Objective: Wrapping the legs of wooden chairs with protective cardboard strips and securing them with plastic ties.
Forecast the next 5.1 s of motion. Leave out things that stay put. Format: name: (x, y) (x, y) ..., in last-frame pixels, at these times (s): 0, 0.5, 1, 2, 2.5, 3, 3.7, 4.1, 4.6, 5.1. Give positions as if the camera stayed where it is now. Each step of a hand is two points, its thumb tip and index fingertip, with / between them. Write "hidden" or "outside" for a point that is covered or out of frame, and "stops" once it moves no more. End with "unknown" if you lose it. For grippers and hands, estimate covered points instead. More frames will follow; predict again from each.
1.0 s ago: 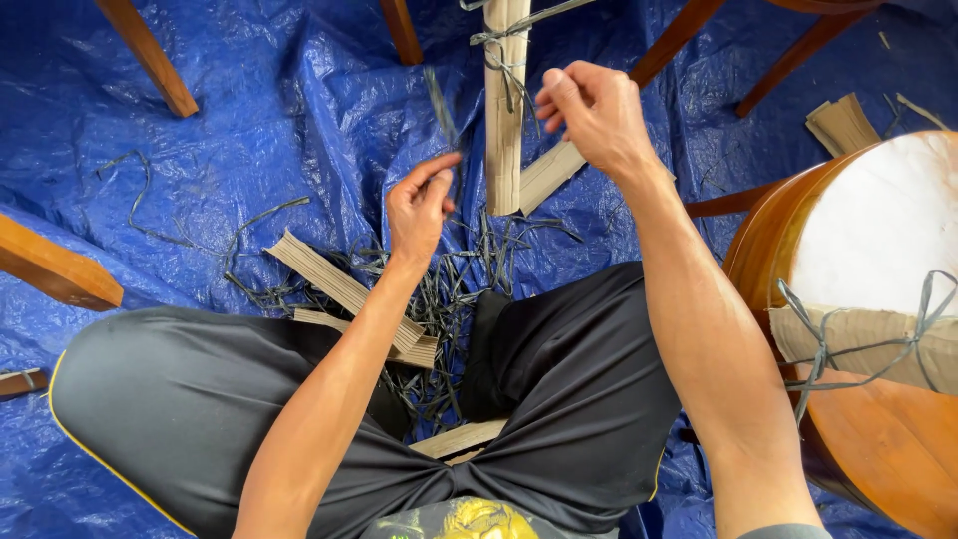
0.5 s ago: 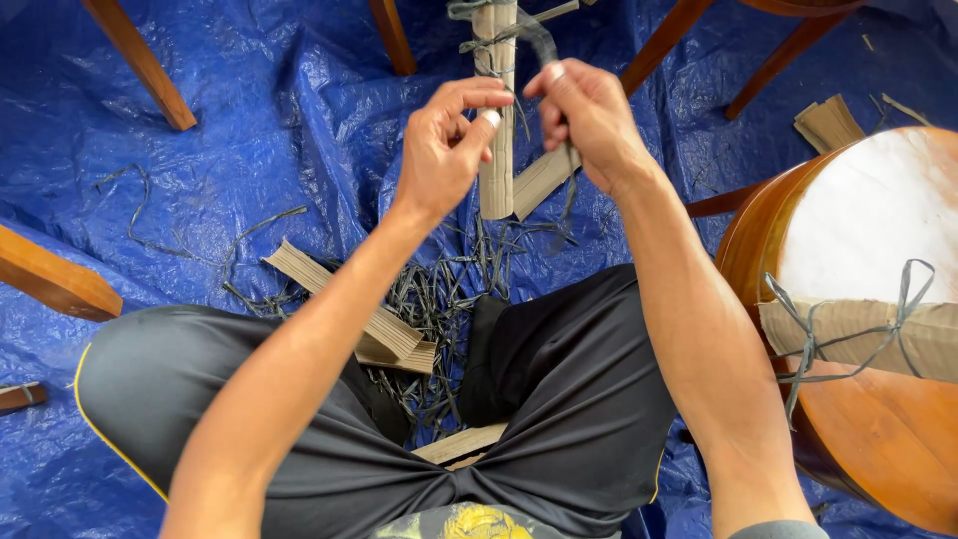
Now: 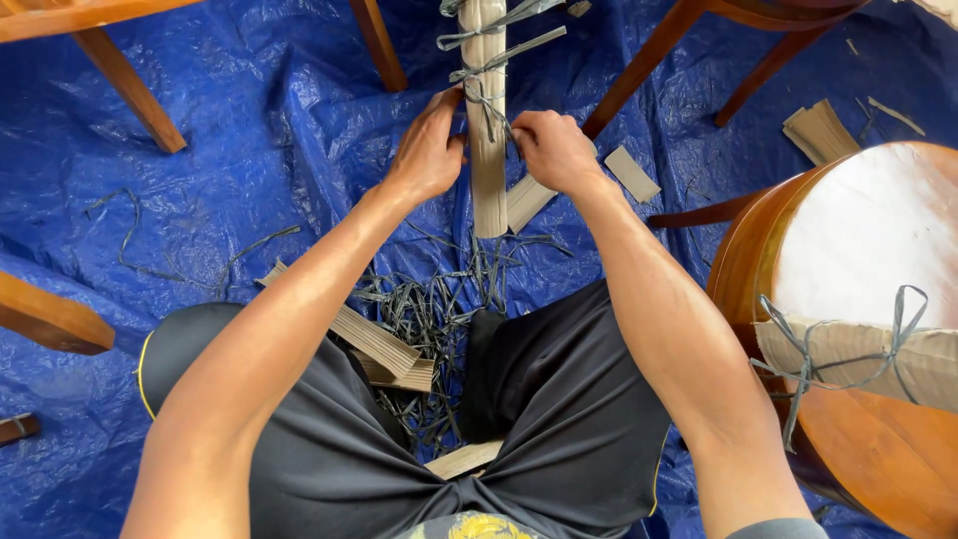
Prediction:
dark grey plastic tie string: (506, 123) (500, 122) (499, 149) (491, 151) (485, 159) (488, 155) (482, 132) stops
left hand: (456, 138)/(466, 86) (449, 134)/(443, 140) (459, 156)/(448, 167) (495, 159)/(479, 165) (472, 142)/(478, 147) (489, 133)/(494, 169) (437, 120)/(442, 133) (431, 102)/(430, 120) (434, 104)/(434, 120) (455, 109)/(447, 117)
right hand: (519, 129)/(515, 132) (533, 117)/(538, 117) (522, 155)/(503, 144) (486, 166)/(482, 152) (490, 169)/(483, 159) (494, 158)/(503, 149) (521, 132)/(537, 140) (532, 134)/(542, 141) (497, 140)/(518, 129) (507, 127)/(517, 142)

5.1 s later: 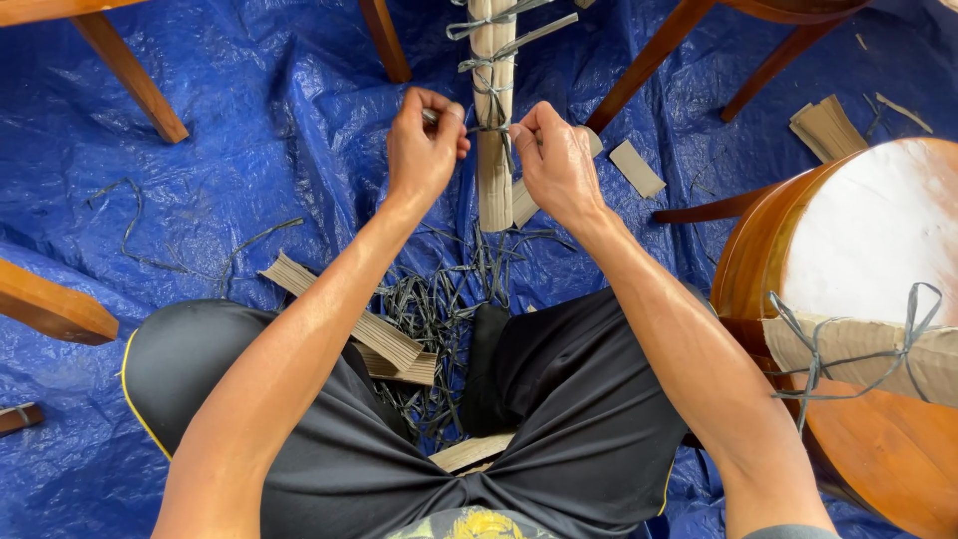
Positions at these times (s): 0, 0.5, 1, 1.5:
dark grey plastic tie string: (488, 129) (498, 130) (498, 141) (506, 140)
left hand: (459, 104)/(451, 112) (489, 126)/(492, 138) (491, 130)/(502, 147) (491, 132)/(502, 146)
right hand: (513, 123)/(523, 138) (513, 129)/(513, 138) (502, 151)/(500, 155) (497, 156)/(487, 171)

